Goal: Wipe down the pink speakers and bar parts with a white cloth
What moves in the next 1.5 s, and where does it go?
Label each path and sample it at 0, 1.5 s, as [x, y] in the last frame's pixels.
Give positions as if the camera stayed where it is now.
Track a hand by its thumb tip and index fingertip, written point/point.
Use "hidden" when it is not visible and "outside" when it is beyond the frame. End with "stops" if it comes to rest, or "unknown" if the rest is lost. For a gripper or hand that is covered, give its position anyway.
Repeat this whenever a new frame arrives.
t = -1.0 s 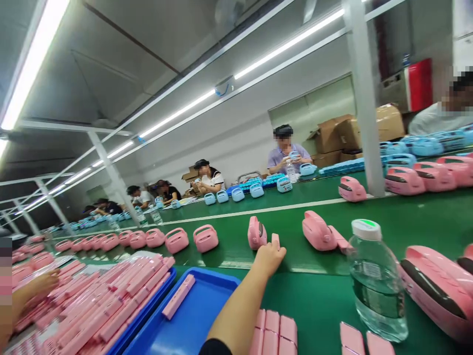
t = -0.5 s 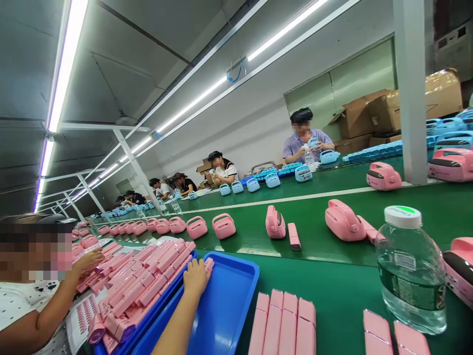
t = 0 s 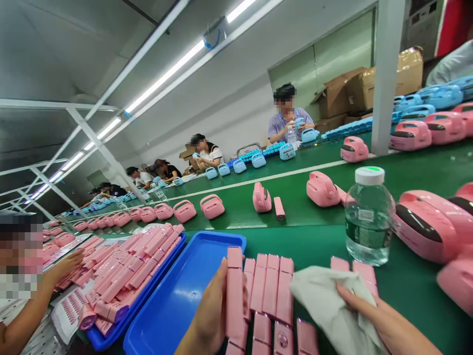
pink bar part: [235, 296] outside
white cloth: [333, 306] [353, 300]
left hand: [227, 260]/[243, 271] [313, 319]/outside
right hand: [328, 284]/[311, 284] [353, 322]/[322, 285]

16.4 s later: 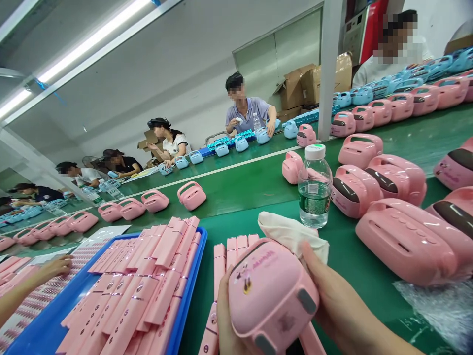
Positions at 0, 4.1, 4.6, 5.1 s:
white cloth: [294, 235] hidden hidden [281, 264]
pink speaker with handle: [271, 293] [247, 181] stops
pink speaker with handle: [191, 195] [191, 195] [208, 186] [216, 186]

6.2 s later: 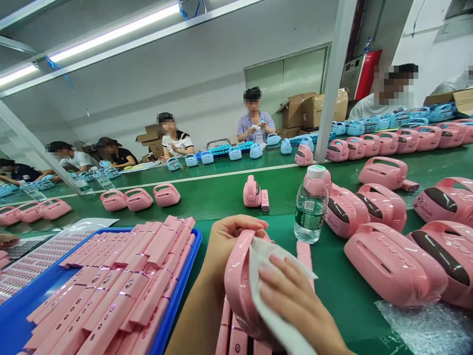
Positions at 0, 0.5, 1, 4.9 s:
white cloth: [277, 291] [289, 255] [285, 220] [235, 238]
pink speaker with handle: [248, 286] [267, 284] [244, 248] [227, 250]
left hand: [267, 237]/[259, 231] [254, 228]/[249, 215] [226, 234]/[239, 223] [223, 244]/[225, 221]
right hand: [277, 313]/[267, 287] [287, 252]/[261, 253] [275, 217]/[262, 215] [233, 271]/[216, 238]

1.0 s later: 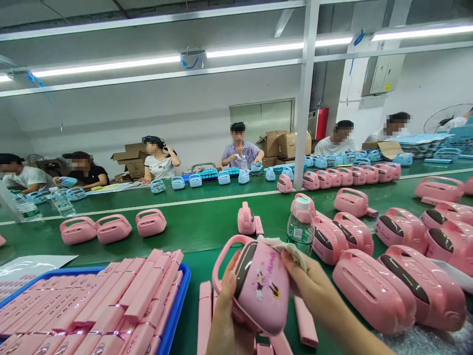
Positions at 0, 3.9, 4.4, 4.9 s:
white cloth: [288, 251] [248, 274] [256, 234] [253, 247]
pink speaker with handle: [255, 284] [238, 289] [249, 278] [233, 275]
left hand: [232, 269]/[241, 256] [233, 282]/[227, 254] [272, 301]/[237, 256] [251, 279]/[231, 263]
right hand: [281, 249]/[265, 247] [249, 314]/[228, 275] [261, 256]/[249, 230] [251, 264]/[241, 240]

